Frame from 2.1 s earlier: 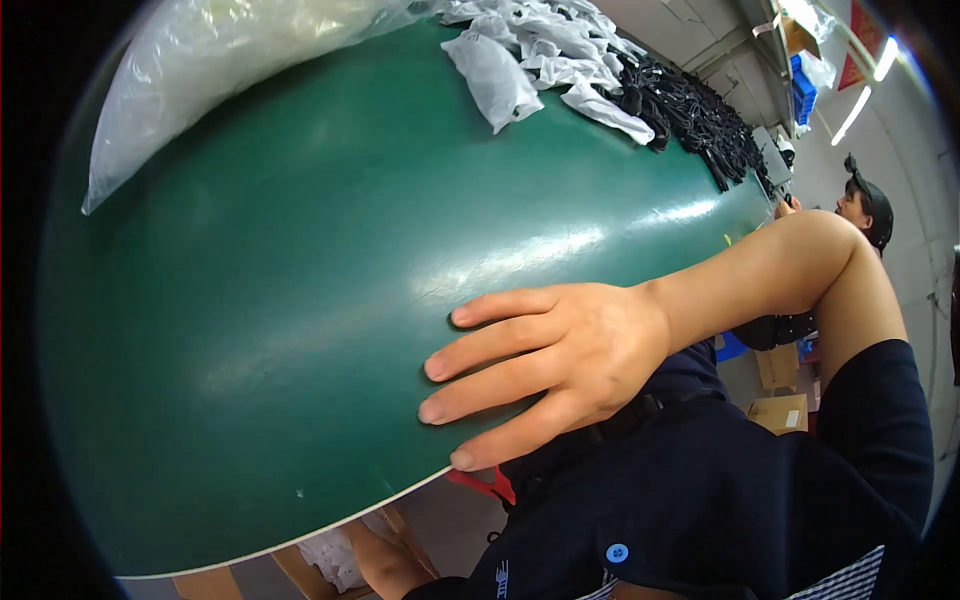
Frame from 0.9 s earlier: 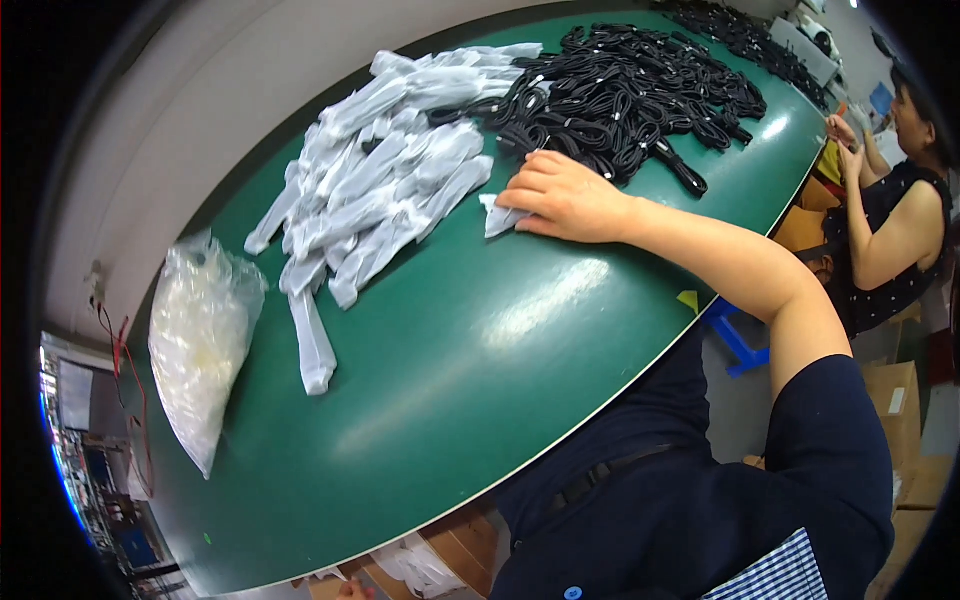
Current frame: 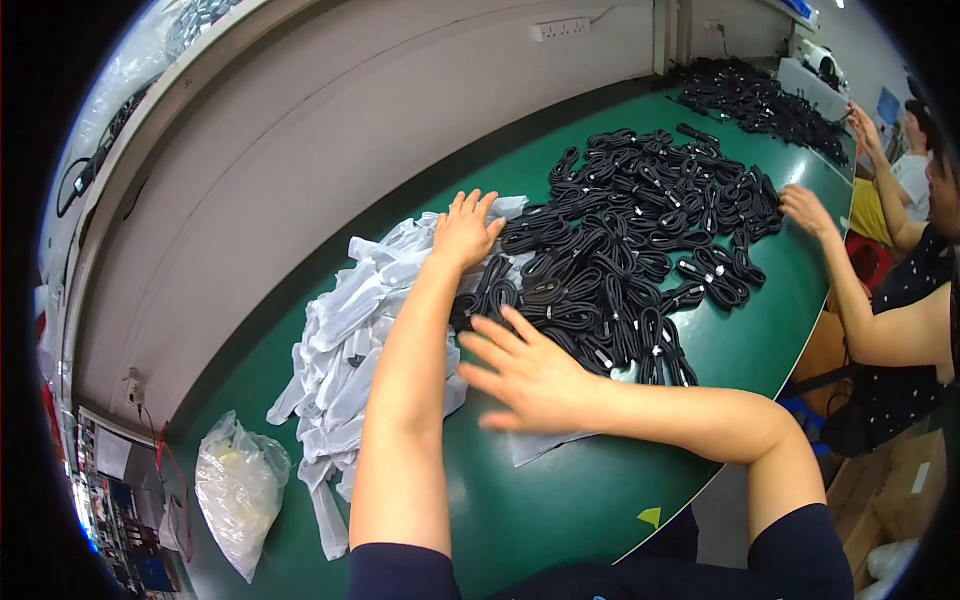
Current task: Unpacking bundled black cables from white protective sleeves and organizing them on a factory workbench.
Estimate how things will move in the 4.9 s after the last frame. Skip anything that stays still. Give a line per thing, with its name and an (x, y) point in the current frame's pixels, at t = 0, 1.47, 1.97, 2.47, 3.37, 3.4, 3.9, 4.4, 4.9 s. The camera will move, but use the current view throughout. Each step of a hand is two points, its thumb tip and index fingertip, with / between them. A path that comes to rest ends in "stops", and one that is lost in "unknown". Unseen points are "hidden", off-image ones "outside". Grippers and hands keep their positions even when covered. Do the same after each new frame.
white protective sleeve: (543, 442) (531, 434) (556, 420) (560, 428) (574, 254) (576, 247) (570, 274) (505, 247) (521, 261)
bunch of white sleeves: hidden (456, 299) (417, 306) (464, 322) (493, 303) (490, 314) (518, 320) (525, 317) (528, 338)
left hand: (499, 226)/(491, 201) (465, 305)/(459, 296) (418, 276)/(414, 285) (424, 296)/(425, 291) (457, 213)/(480, 219) (474, 216)/(492, 218) (562, 260)/(551, 241) (461, 226)/(475, 227) (467, 242)/(488, 247)
right hand: (491, 419)/(470, 367) (553, 452)/(534, 415) (629, 403)/(635, 388) (604, 406)/(610, 400) (545, 200)/(560, 210) (547, 193)/(559, 203) (550, 203)/(546, 205) (574, 308)/(553, 270) (587, 272)/(580, 275)

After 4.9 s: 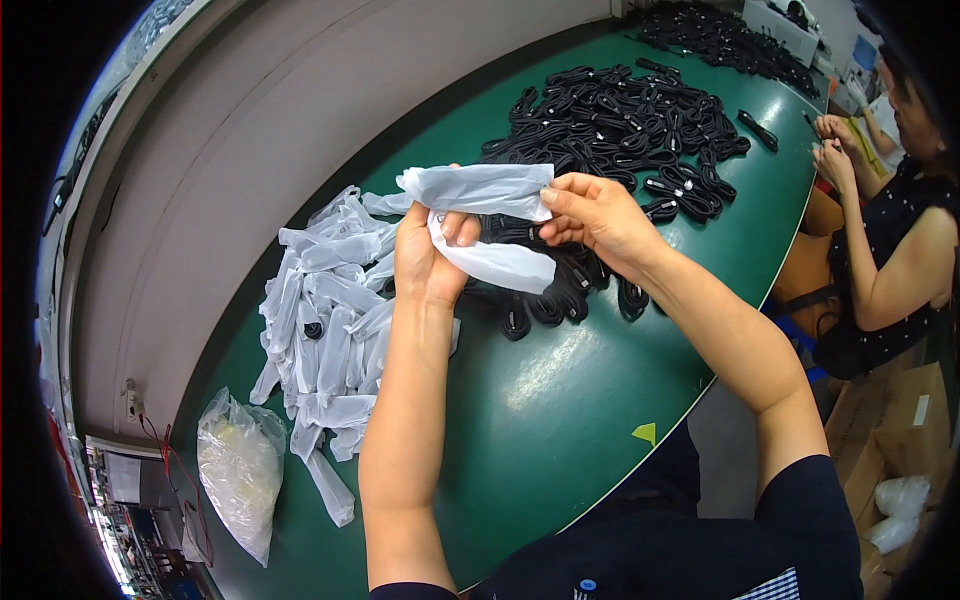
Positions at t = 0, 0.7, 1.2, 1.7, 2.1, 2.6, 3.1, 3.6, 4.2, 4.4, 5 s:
white protective sleeve: (480, 189) (549, 143) (403, 258) hidden hidden hidden hidden hidden hidden hidden hidden
bunch of white sleeves: (495, 264) (458, 275) (362, 310) (282, 343) (387, 296) (285, 326) (312, 233) (287, 268) (313, 290) (274, 293) (279, 301)
bunch of white sleeves: hidden hidden hidden hidden (452, 256) (508, 167) (474, 208) (485, 214) (478, 140) (482, 256) (546, 222)
bundled black cable: hidden hidden hidden hidden hidden hidden (426, 322) (426, 322) (426, 322) (426, 322) (492, 275)
left hand: (426, 179)/(446, 179) (416, 181)/(429, 180) (293, 152)/(348, 135) (307, 359)/(314, 351) (364, 328)/(362, 314) (284, 309)/(287, 301) (324, 245)/(324, 244) (272, 300)/(275, 291) (313, 317)/(306, 311) (296, 310)/(297, 313) (308, 311)/(309, 324)
right hand: (546, 191)/(540, 197) (545, 79)/(549, 82) (347, 207)/(359, 185) (390, 340)/(378, 321) (456, 230)/(456, 229) (469, 129)/(463, 132) (425, 201)/(432, 193) (425, 238)/(430, 224) (436, 114)/(442, 117) (395, 259)/(400, 230) (483, 239)/(480, 225)

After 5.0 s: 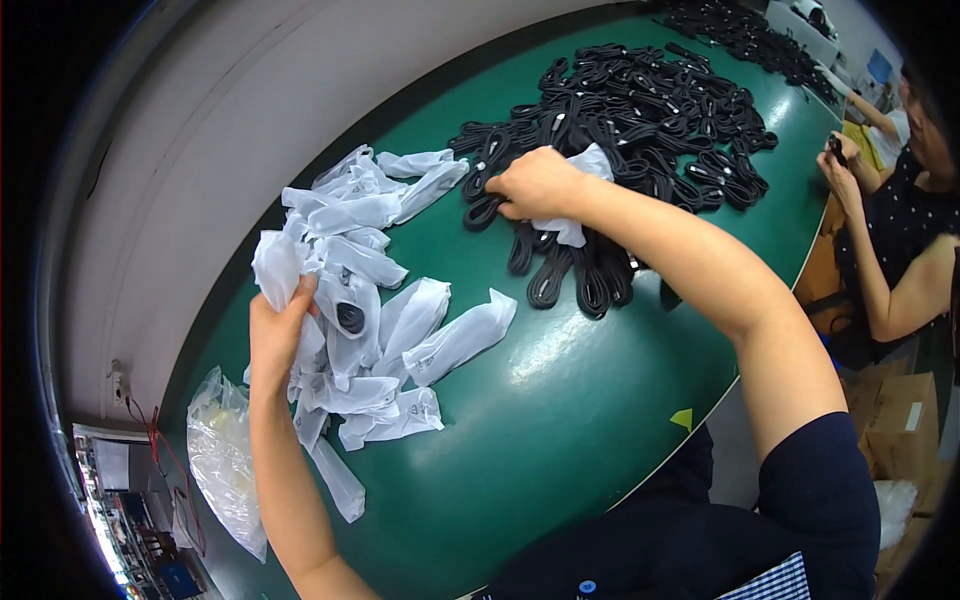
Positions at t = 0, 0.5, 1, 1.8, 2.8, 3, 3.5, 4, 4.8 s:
bunch of white sleeves: (281, 270) (474, 164) (504, 346) (341, 174) (286, 294) (489, 346) (405, 257) (386, 335) (367, 304)
bunch of white sleeves: (578, 195) (568, 154) (435, 182) (547, 97) (518, 115) (602, 81) (583, 252) (580, 252) (611, 124)
left hand: (315, 281)/(314, 296) (447, 184)/(445, 176) (482, 342)/(481, 316) (352, 189)/(330, 206) (336, 302)/(344, 271) (453, 364)/(449, 338) (399, 294)/(396, 250) (368, 359)/(371, 341) (376, 244)/(387, 244)
right hand: (510, 209)/(506, 194) (518, 120)/(513, 118) (396, 156)/(394, 151) (522, 47)/(524, 52) (477, 57)/(484, 65) (555, 18)/(555, 24) (518, 318)/(520, 302) (532, 322)/(518, 301) (663, 40)/(648, 52)

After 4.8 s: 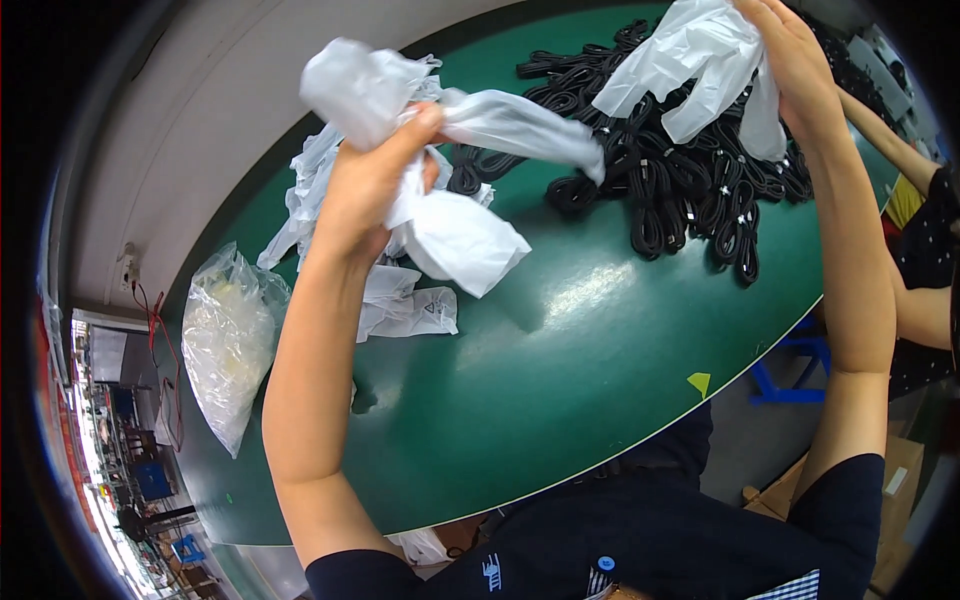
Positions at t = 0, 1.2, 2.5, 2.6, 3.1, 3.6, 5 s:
bunch of white sleeves: (420, 172) (304, 149) (329, 120) (359, 154) (380, 174) (414, 51) (522, 104)
bunch of white sleeves: (698, 67) (643, 173) (619, 103) (554, 120) (476, 150) (737, 56) (700, 130)
left hand: (447, 113)/(454, 122) (318, 88)/(318, 93) (314, 116)/(305, 111) (336, 157)/(329, 147) (378, 183)/(378, 174) outside/(420, 5) (503, 35)/(514, 34)
right hand: (757, 11)/(742, 17) (532, 145)/(540, 139) (547, 21)/(556, 30) (470, 70)/(479, 66) (406, 100)/(420, 101) outside (641, 97)/(653, 89)

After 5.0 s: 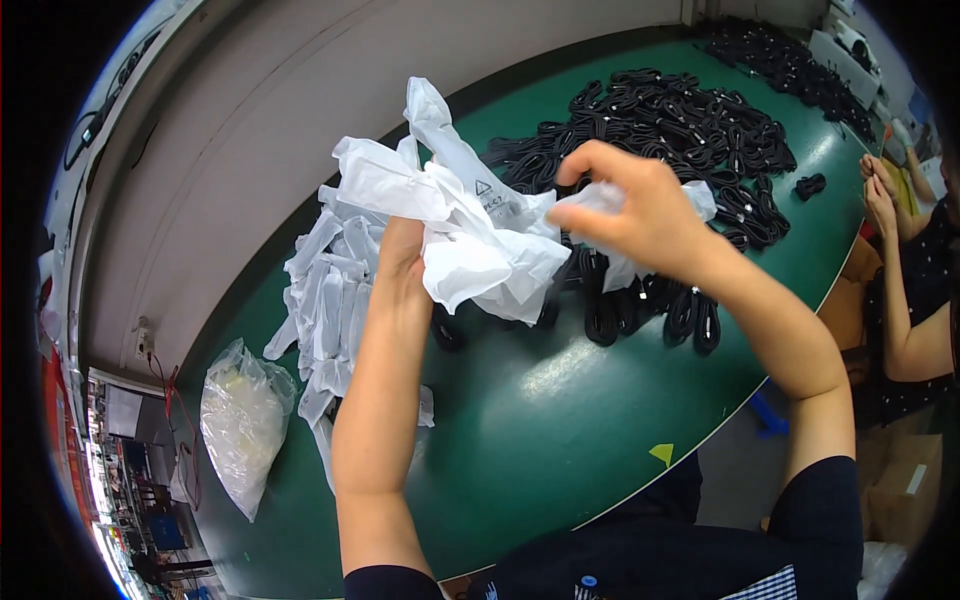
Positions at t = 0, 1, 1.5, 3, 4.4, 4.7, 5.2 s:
bunch of white sleeves: (458, 225) (472, 266) (298, 527) hidden hidden hidden hidden
bunch of white sleeves: (622, 225) (463, 315) (299, 493) hidden hidden hidden hidden
pile of white-sleeved cables: (342, 292) (342, 292) (342, 292) (342, 292) (375, 305) (391, 306) (392, 298)
pile of bundled black cables: (667, 157) (667, 157) (667, 157) (610, 206) (626, 170) stops
left hand: (430, 160)/(442, 153) (441, 193)/(473, 169) (227, 534)/(222, 509) (426, 452)/(423, 446) outside (233, 588)/(230, 583) (339, 253)/(327, 249)
right hand: (556, 208)/(574, 190) (390, 54)/(380, 110) unknown

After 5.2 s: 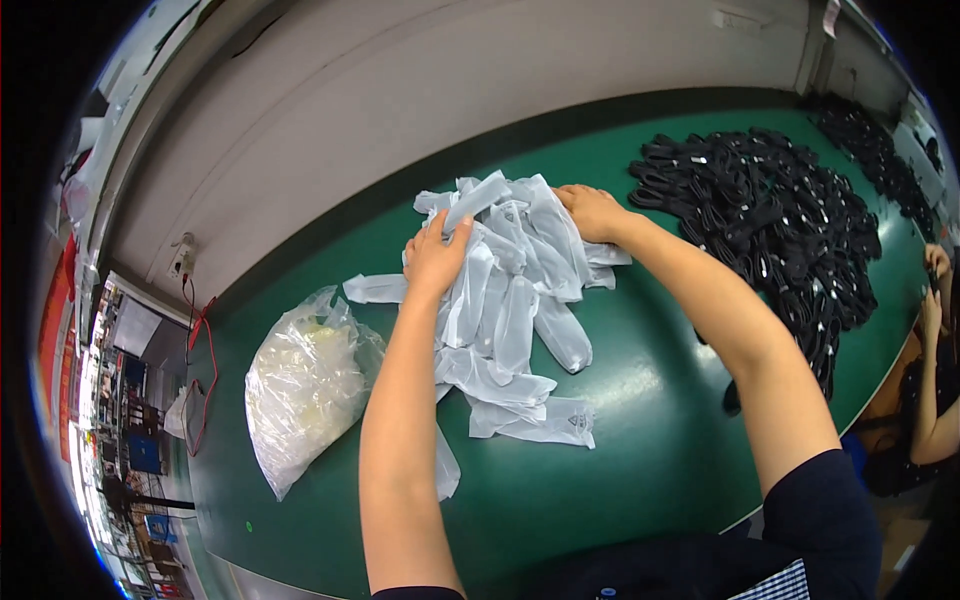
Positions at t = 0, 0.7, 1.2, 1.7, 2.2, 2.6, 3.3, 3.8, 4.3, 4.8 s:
pile of white-sleeved cables: (502, 285) (536, 375) stops
pile of bundled black cables: (765, 225) (765, 225) (765, 225) (775, 234) (775, 237) (806, 295) stops
white protective sleeve: hidden hidden hidden hidden (609, 314) (648, 296) (783, 247) (762, 406) (827, 350) (808, 383)
white protective sleeve: hidden hidden hidden hidden hidden hidden (648, 351) (619, 310) (509, 423) (731, 220)
white protective sleeve: hidden (661, 403) (661, 403) (661, 403) (661, 403) (661, 403) (661, 403) (657, 395) (782, 291) (724, 385)
white protective sleeve: hidden hidden hidden hidden hidden hidden hidden (616, 414) (622, 378) (618, 226)
bundled black cable: hidden hidden hidden hidden hidden hidden (656, 367) (644, 404) stops
bundled black cable: hidden hidden hidden hidden hidden (669, 315) (746, 366) stops
left hand: (467, 221)/(442, 213) (453, 198)/(434, 183) (561, 222)/(548, 200) (576, 400)/(602, 353) (616, 326)/(597, 305) (646, 317)/(636, 296) (683, 299)/(670, 301) (669, 169)/(669, 184) (603, 449)/(614, 437) (677, 83)/(680, 108)
right hand: (552, 208)/(545, 191) (661, 327)/(647, 320) (651, 331)/(641, 322) (709, 384)/(701, 344) (725, 311)/(715, 282) (700, 296)/(670, 292) (829, 196)/(809, 197) (676, 424)/(673, 407) (811, 255)/(806, 262) (714, 393)/(713, 358)

